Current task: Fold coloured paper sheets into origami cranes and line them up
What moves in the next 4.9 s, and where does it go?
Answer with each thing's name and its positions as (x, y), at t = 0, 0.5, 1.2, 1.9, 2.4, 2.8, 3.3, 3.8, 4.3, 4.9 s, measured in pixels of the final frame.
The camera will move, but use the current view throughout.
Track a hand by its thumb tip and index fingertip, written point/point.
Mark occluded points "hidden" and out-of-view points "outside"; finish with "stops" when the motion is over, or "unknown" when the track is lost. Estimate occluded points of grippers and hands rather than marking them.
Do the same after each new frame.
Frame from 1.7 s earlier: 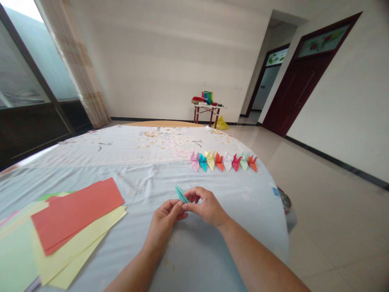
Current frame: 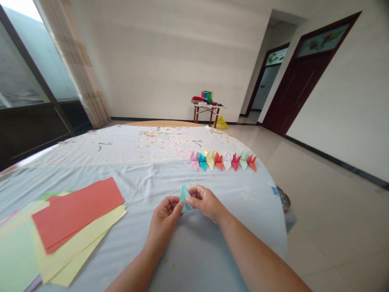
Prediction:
light teal origami paper: (185, 199) (188, 206) (187, 204) (188, 207) (187, 207) (188, 207) (188, 206) (187, 208) (188, 209) (187, 206)
left hand: (185, 203)/(182, 201) (185, 211)/(187, 205) (192, 225)/(193, 213) (191, 223)/(194, 214) (192, 224)/(193, 215) (192, 224)/(193, 214) (192, 224)/(193, 215) (192, 224)/(193, 214) (197, 237)/(192, 217) (194, 226)/(194, 216)
right hand: (186, 201)/(188, 197) (188, 206)/(188, 198) (186, 204)/(192, 197) (185, 196)/(191, 194) (182, 193)/(191, 197) (185, 193)/(190, 196) (186, 193)/(192, 194) (185, 196)/(192, 196) (184, 202)/(191, 197) (188, 202)/(193, 198)

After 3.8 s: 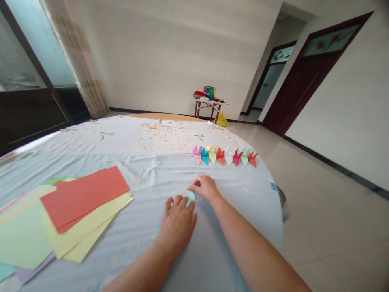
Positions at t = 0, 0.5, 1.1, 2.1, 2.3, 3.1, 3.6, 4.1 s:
left hand: (195, 213)/(196, 204) (200, 224)/(195, 207) (198, 214)/(197, 205) (187, 201)/(185, 194) (186, 201)/(185, 196) (187, 204)/(192, 203) (189, 207)/(198, 204) (188, 211)/(197, 207)
right hand: (188, 187)/(194, 187) (187, 193)/(194, 188) (191, 193)/(195, 189) (192, 193)/(194, 193) (192, 195)/(194, 195) (197, 204)/(196, 201) (200, 204)/(196, 204) (193, 203)/(197, 200)

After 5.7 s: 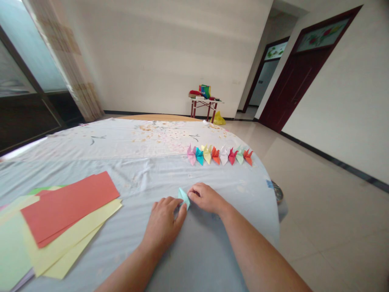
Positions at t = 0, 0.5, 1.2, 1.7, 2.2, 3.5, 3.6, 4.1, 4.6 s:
light teal origami paper: (184, 199) (176, 198) (182, 204) stops
left hand: (186, 206)/(187, 206) (182, 195)/(180, 194) (179, 203)/(178, 203) (177, 204)/(173, 201) (177, 204)/(173, 197) (173, 209)/(181, 207) (172, 209)/(181, 208) (177, 212)/(183, 211) (177, 218)/(181, 212)
right hand: (190, 194)/(188, 198) (189, 195)/(179, 189) (180, 198)/(180, 185) (181, 199)/(185, 197) (181, 201)/(183, 197) (188, 207)/(183, 207) (189, 207)/(183, 207) (183, 204)/(183, 201) (179, 200)/(184, 198)

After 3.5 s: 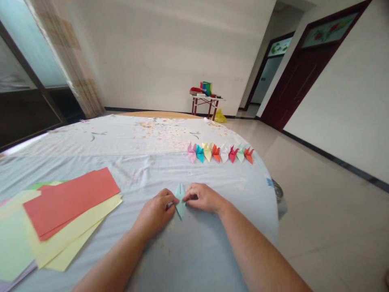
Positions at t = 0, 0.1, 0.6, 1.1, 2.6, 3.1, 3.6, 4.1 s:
left hand: (173, 205)/(181, 204) (172, 205)/(181, 205) (176, 208)/(183, 208) (176, 215)/(181, 209) (178, 204)/(178, 202) (183, 196)/(182, 197) (180, 194)/(184, 197) (183, 196)/(184, 199)
right hand: (188, 204)/(183, 203) (188, 204)/(183, 203) (182, 201)/(183, 198) (178, 197)/(184, 195) (184, 194)/(188, 193) (185, 184)/(182, 189) (185, 183)/(184, 184) (187, 181)/(184, 184)

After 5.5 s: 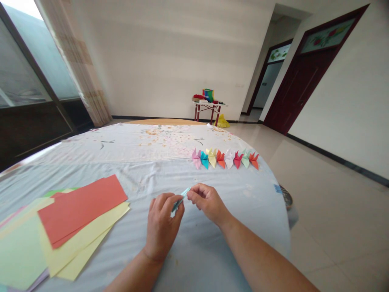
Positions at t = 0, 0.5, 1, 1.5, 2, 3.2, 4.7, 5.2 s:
light teal origami paper: (180, 200) (182, 197) (182, 200) (184, 195) (184, 196) (183, 210) (190, 216) (190, 218)
left hand: (181, 203)/(182, 200) (180, 202)/(183, 195) (182, 203)/(185, 194) (183, 203)/(186, 197) (183, 203)/(186, 196) (186, 199)/(183, 195) (189, 197)/(187, 192) (193, 201)/(193, 201)

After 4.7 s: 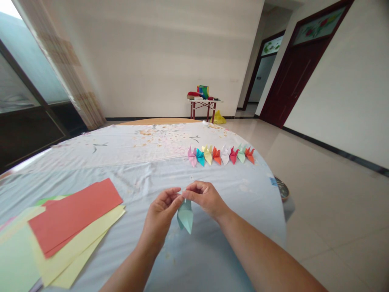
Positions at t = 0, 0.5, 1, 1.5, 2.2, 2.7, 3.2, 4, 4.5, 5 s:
left hand: (184, 196)/(182, 192) (188, 200)/(188, 200) (186, 199)/(186, 201) (186, 200)/(186, 203) (186, 200)/(188, 205) (186, 201)/(186, 206) (184, 200)/(185, 201) (186, 203)/(187, 207) (188, 202)/(187, 208) (186, 200)/(187, 204)
right hand: (184, 195)/(185, 194) (185, 195)/(188, 195) (191, 184)/(191, 182) (190, 185)/(189, 182) (187, 191)/(185, 194) (189, 188)/(187, 190) (188, 193)/(186, 194) (188, 200)/(186, 195) (191, 200)/(189, 198) (188, 202)/(185, 200)

